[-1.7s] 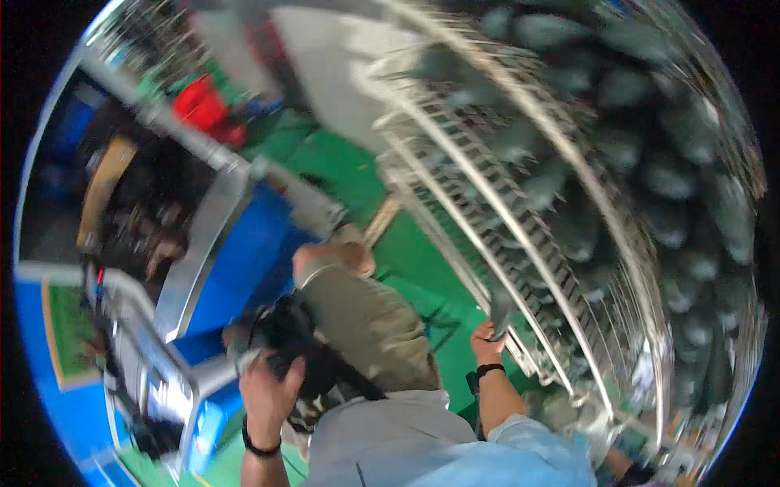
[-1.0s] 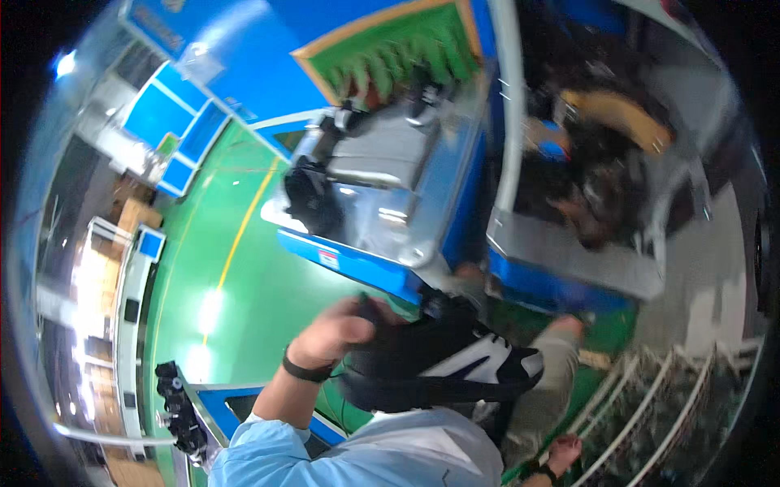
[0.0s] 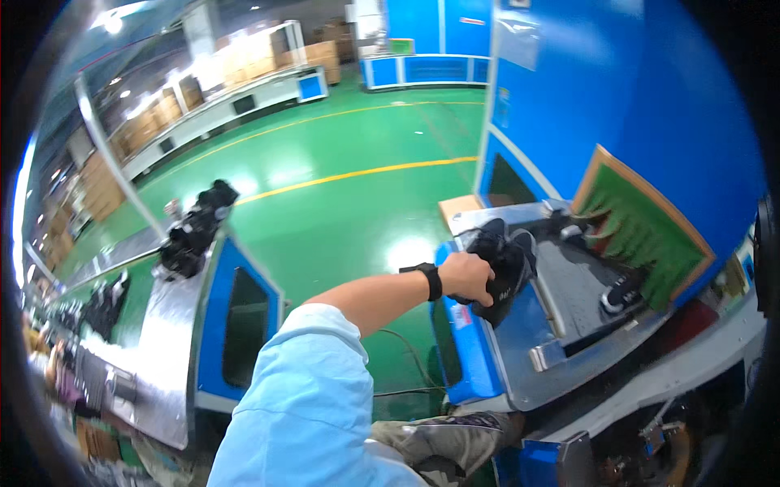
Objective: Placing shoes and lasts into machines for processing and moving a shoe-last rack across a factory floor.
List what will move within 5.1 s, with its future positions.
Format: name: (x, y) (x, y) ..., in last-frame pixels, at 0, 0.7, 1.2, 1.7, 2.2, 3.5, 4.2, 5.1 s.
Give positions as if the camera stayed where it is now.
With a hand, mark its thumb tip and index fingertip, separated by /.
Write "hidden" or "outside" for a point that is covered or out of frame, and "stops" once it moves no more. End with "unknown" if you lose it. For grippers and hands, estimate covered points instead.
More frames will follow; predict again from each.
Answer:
black and white sneaker: (480, 253) (88, 326) hidden hidden hidden hidden hidden hidden
black and white sneaker: (508, 278) (108, 313) hidden hidden hidden hidden hidden hidden
black and white sneaker with last inside: (625, 292) (625, 292) (625, 292) (618, 282) (557, 353) (530, 404) (517, 322) (517, 322)
black and white sneaker with last inside: (573, 231) (573, 231) (573, 231) (573, 231) (573, 231) (573, 231) (573, 231) (533, 261)
left hand: (483, 303)/(476, 285) (104, 298)/(94, 295) (529, 280)/(546, 258) (620, 294)/(612, 273) (536, 373)/(544, 334) (526, 427)/(530, 385) (543, 262)/(523, 265) (502, 253)/(508, 261)
right hand: outside outside outside outside outside/(505, 484) outside/(491, 486) outside outside

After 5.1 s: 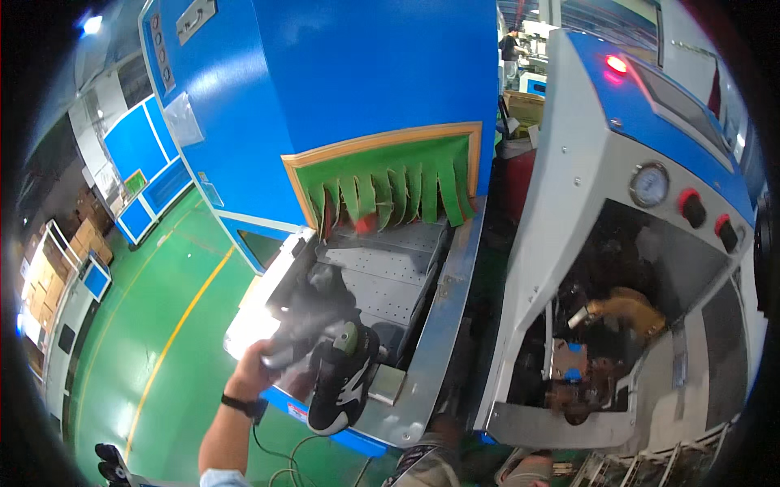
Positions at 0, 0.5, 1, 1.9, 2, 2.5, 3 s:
black and white sneaker with last inside: (342, 377) (351, 364) (324, 331) (288, 328) (295, 324) (286, 324) (288, 323)
black and white sneaker with last inside: (305, 319) (321, 343) (307, 314) (253, 328) (260, 325) (251, 327) (253, 329)
left hand: (274, 339)/(289, 336) (345, 376)/(320, 358) (322, 339)/(285, 325) (293, 344)/(258, 328) stops
right hand: (534, 486)/(535, 481) (526, 484)/(528, 479) outside (525, 473)/(523, 472) (525, 475)/(525, 473) (527, 474)/(527, 473) (531, 475)/(534, 467)

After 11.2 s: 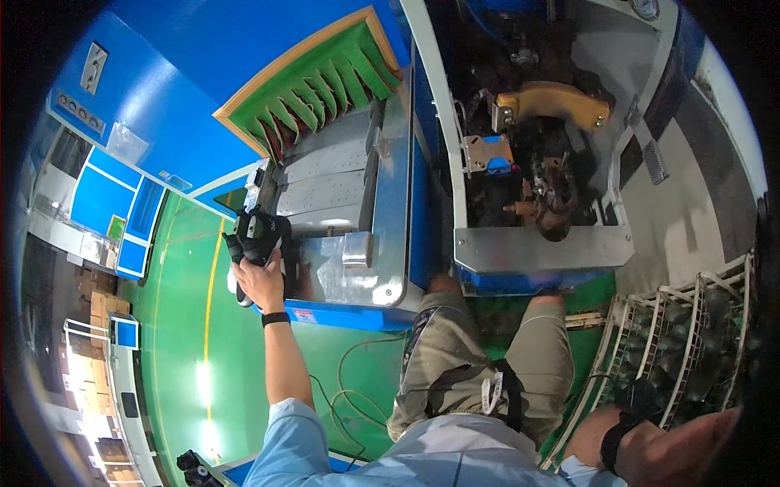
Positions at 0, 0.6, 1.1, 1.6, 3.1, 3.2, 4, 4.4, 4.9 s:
left hand: (275, 253)/(243, 259) (278, 251)/(245, 257) (272, 251)/(240, 257) (271, 258)/(240, 262) (277, 268)/(254, 263) (275, 267)/(250, 262) (269, 262)/(242, 260) (285, 268)/(249, 270) (288, 268)/(252, 269)

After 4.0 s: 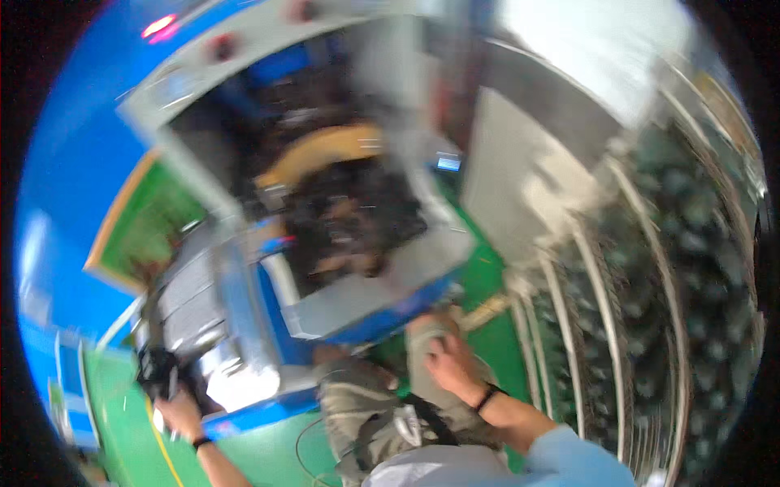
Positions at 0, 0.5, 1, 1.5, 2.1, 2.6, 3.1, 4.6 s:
black and white sneaker with last inside: (147, 374) (156, 393) stops
black and white sneaker with last inside: hidden (195, 221) (195, 221) (195, 221) (195, 221) (199, 221) (200, 261) (214, 357)
left hand: (180, 386)/(158, 391) (194, 387)/(166, 398) (196, 386)/(169, 396) (194, 383)/(167, 394) (190, 323)/(178, 327) (221, 228)/(199, 229) (214, 264)/(199, 265) (191, 266)/(175, 286)
right hand: (433, 357)/(437, 344) (444, 350)/(452, 332) (447, 344)/(450, 328) (447, 345)/(449, 329) (459, 346)/(463, 329) (482, 347)/(493, 330) (486, 349)/(492, 336) (466, 348)/(476, 333)

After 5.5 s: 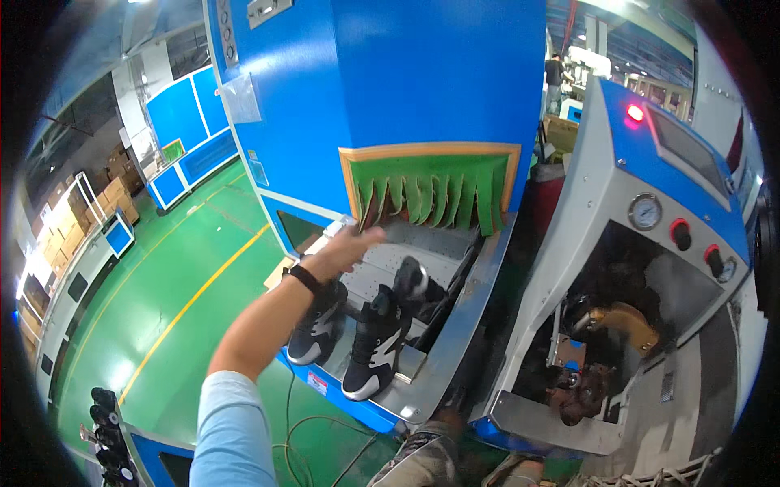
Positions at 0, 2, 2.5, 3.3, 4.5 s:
left hand: (373, 236)/(356, 235) (353, 418)/(350, 398) (483, 429)/(485, 409) unknown
right hand: outside/(532, 482) outside/(515, 483) outside/(516, 486) outside unknown

